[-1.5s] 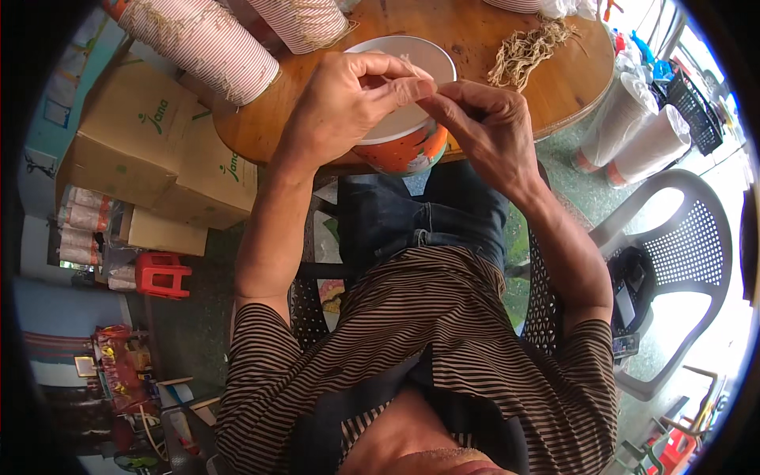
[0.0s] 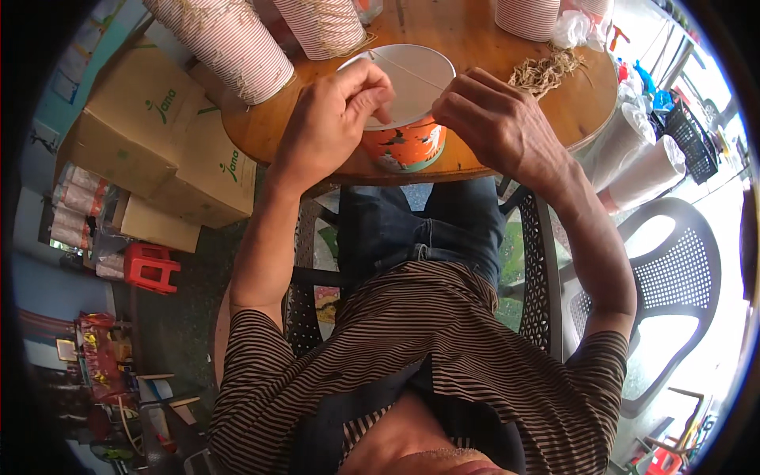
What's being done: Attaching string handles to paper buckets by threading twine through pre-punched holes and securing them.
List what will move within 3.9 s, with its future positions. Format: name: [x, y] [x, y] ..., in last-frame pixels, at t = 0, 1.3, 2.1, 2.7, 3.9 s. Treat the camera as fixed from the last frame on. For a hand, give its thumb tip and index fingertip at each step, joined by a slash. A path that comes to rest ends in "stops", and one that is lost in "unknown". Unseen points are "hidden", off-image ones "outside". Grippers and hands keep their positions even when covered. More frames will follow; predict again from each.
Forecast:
orange paper bucket: [401, 109] [397, 116] [394, 116] [393, 115] [383, 119]
piece of twine: [410, 74] [425, 94] [425, 102] [420, 115] [390, 112]
left hand: [390, 93]/[386, 93] [418, 82]/[424, 90] [415, 88]/[416, 90] [421, 122]/[422, 101] [388, 98]/[389, 97]
right hand: [458, 124]/[454, 111] [437, 112]/[439, 93] [448, 111]/[445, 112] [435, 127]/[429, 117] [416, 104]/[405, 98]

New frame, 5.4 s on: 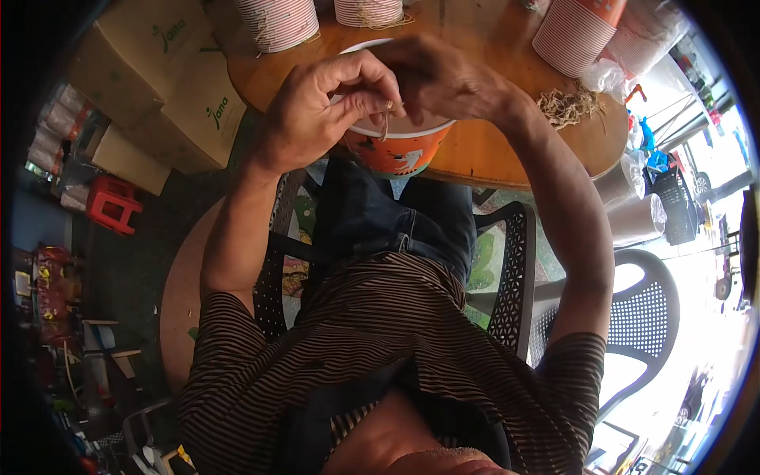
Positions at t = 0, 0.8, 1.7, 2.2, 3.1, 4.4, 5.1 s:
piece of twine: [386, 121] [385, 95] [396, 104] [399, 98] [400, 92] [404, 98] [404, 111]
left hand: [385, 93]/[394, 98] [386, 77]/[391, 73] [389, 86]/[392, 79] [390, 86]/[397, 78] [397, 71]/[395, 46] [404, 76]/[391, 55] [385, 95]/[390, 64]
right hand: [410, 95]/[365, 87] [400, 90]/[406, 82] [415, 100]/[417, 94] [423, 100]/[422, 93] [411, 110]/[424, 88] [426, 95]/[429, 77] [429, 103]/[428, 93]

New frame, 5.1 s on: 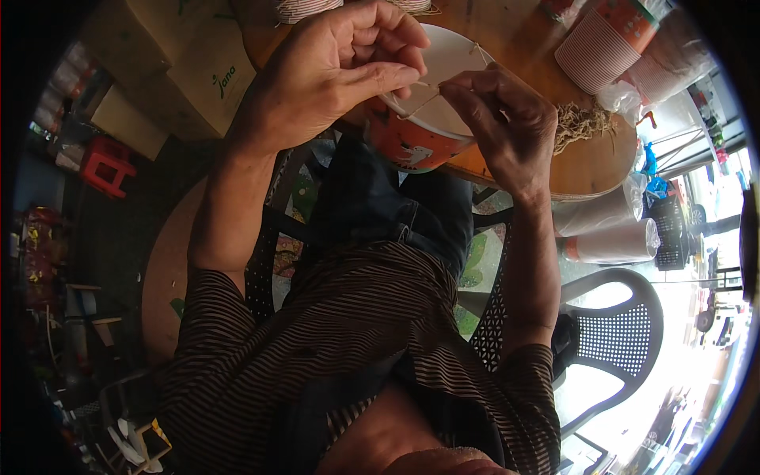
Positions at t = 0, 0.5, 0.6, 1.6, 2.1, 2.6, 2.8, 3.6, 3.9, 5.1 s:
orange paper bucket: [425, 104] [433, 107] [433, 105] [443, 107] [466, 98] [461, 87] [454, 83] [445, 77] [437, 73] [448, 81]
piece of twine: [430, 97] [439, 95] [437, 94] [465, 94] [487, 70] [515, 112] [489, 108] [446, 118] [437, 112] [470, 105]
left hand: [417, 78]/[426, 47] [412, 92]/[427, 83] [414, 91]/[419, 83] [428, 105]/[417, 97] [423, 76]/[419, 69] [428, 92]/[433, 73] [426, 86]/[438, 65] [418, 74]/[445, 67] [416, 75]/[448, 72] [414, 60]/[425, 52]
right hand: [454, 93]/[454, 84] [460, 97]/[461, 91] [461, 96]/[462, 90] [539, 68]/[528, 55] [589, 61]/[576, 44] [519, 111]/[534, 111] [492, 119]/[499, 120] [456, 151]/[453, 127] [442, 162]/[432, 117] [478, 138]/[498, 112]

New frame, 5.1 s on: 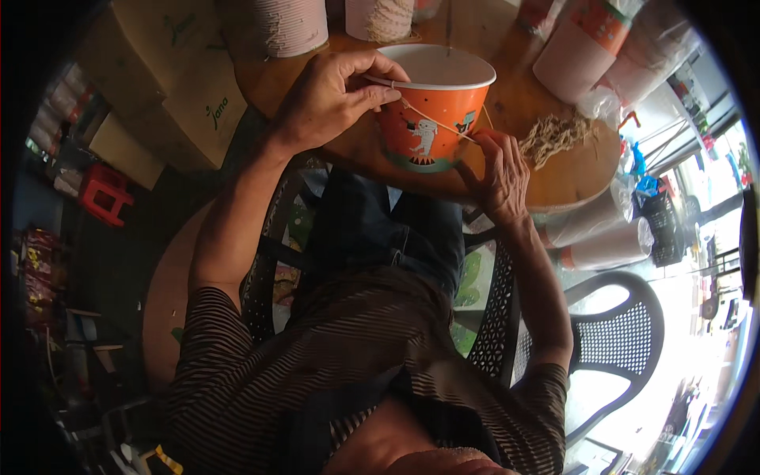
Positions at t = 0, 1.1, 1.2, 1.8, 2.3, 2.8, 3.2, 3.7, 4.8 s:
orange paper bucket: [430, 107] outside outside outside outside stops
piece of twine: [451, 128] outside outside outside outside hidden hidden hidden hidden
left hand: [395, 91]/[405, 82] [347, 86]/[345, 80] [348, 87]/[345, 80] [347, 93]/[344, 81] [348, 92]/[345, 84] [346, 93]/[344, 88] [345, 82]/[345, 86] [398, 77]/[399, 76] [584, 51]/[591, 40]
right hand: [461, 160]/[478, 133] outside outside outside outside outside [526, 89]/[526, 92] [635, 38]/[640, 28] [616, 17]/[619, 11]

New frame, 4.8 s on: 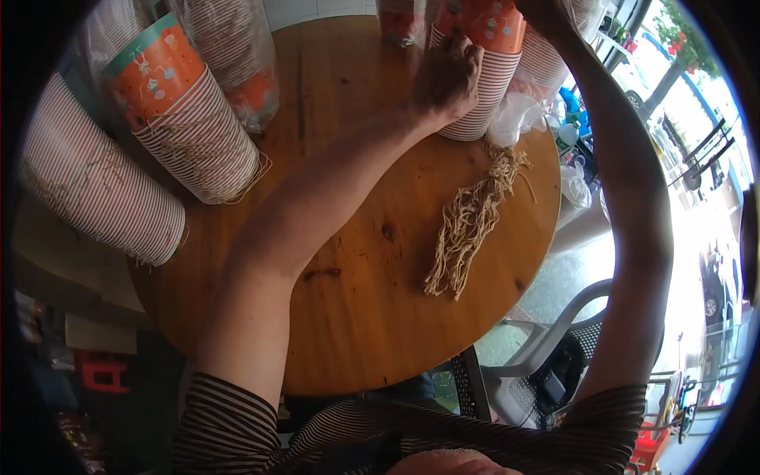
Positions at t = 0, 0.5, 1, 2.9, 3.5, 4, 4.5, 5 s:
orange paper bucket: [489, 21] [490, 9] [453, 31] [276, 298] stops
left hand: [478, 67]/[483, 46] [479, 58]/[480, 45] [423, 96]/[384, 53] unknown
right hand: outside outside [573, 12]/[556, 13] outside outside [493, 261]/[495, 250] stops

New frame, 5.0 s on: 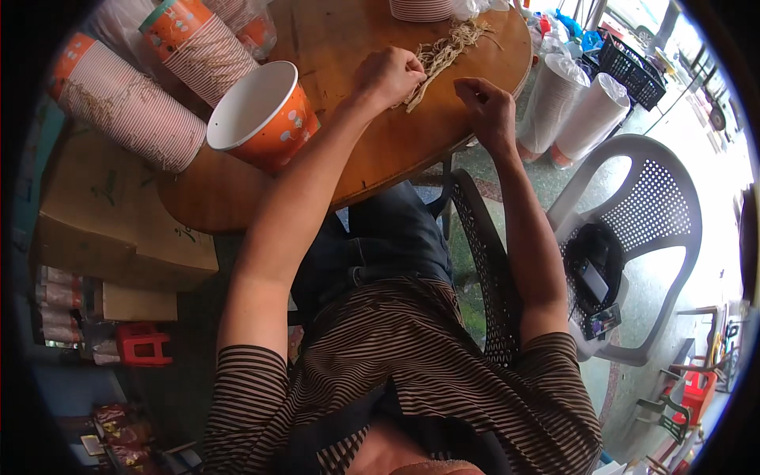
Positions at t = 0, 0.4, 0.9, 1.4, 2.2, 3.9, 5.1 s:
piece of twine: hidden hidden hidden [420, 51] [346, 269] [367, 232] [345, 246]
orange paper bucket: [264, 118] [264, 118] [264, 118] [264, 118] [264, 118] [277, 129] [269, 163]
piece of twine: hidden hidden hidden [420, 51] [346, 269] [367, 232] [345, 246]
left hand: [425, 75]/[419, 72] [429, 69]/[420, 68] [416, 54]/[411, 59] [408, 46]/[412, 45] [323, 209]/[326, 217] [280, 127]/[276, 108] [270, 195]/[269, 182]
right hand: [462, 88]/[461, 81] [460, 87]/[459, 82] [450, 65]/[448, 57] [435, 72]/[419, 53] [331, 213]/[332, 213] [366, 144]/[359, 159] [311, 181]/[321, 189]

